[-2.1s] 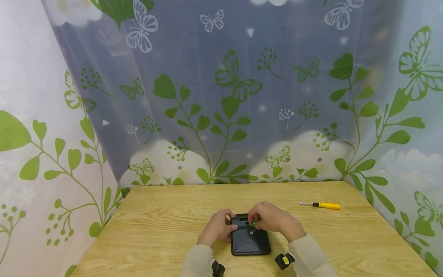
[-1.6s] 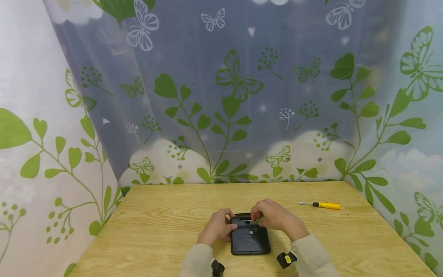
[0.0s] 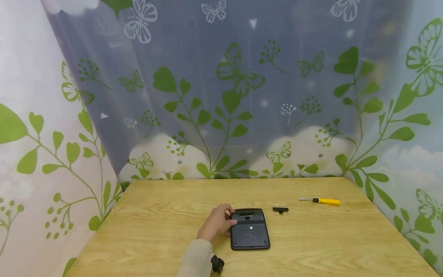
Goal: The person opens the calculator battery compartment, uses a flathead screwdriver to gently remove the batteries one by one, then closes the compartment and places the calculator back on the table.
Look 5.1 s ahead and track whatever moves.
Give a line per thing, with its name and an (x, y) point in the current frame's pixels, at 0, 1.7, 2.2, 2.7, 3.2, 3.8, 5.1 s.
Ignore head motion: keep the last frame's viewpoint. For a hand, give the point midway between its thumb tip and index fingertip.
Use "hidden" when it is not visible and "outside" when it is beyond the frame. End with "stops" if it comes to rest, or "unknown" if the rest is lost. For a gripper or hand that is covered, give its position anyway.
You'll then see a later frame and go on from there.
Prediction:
green battery: hidden hidden (261, 264) (269, 247) (282, 232) (301, 223) (319, 218)

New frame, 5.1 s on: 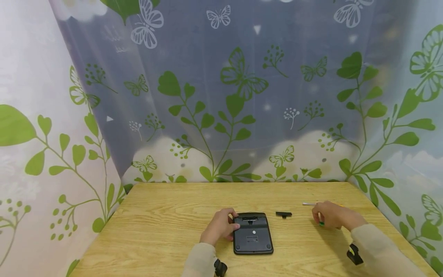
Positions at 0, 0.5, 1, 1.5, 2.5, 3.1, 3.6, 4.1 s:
green battery: (323, 223) (326, 224) (326, 225) (327, 224) hidden hidden hidden (332, 225)
black battery cover: (284, 214) (284, 214) (284, 214) (284, 214) (284, 214) (282, 215) (279, 213) (268, 212)
right hand: (317, 219) (322, 217) (323, 217) (321, 217) (277, 211) (277, 213) (275, 212) (263, 212)

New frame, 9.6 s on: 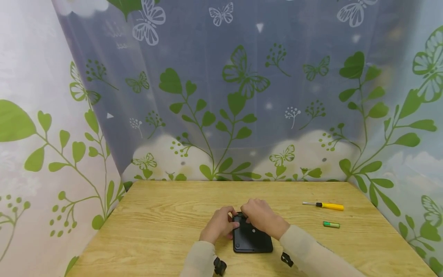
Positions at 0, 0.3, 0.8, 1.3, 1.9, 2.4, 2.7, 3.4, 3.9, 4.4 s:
black calculator: (252, 232) (252, 232) (252, 232) (252, 232) (252, 232) (252, 231) (247, 221) (243, 206) (245, 212) hidden
black battery cover: hidden hidden hidden hidden (245, 217) (248, 216) (247, 206) hidden hidden hidden
left hand: (238, 217) (238, 217) (238, 217) (238, 217) (238, 216) (235, 222) (237, 209) (239, 204) (243, 208) unknown
right hand: (246, 215) (245, 215) (246, 215) (247, 215) (248, 212) (259, 216) (257, 214) (249, 187) (253, 194) unknown

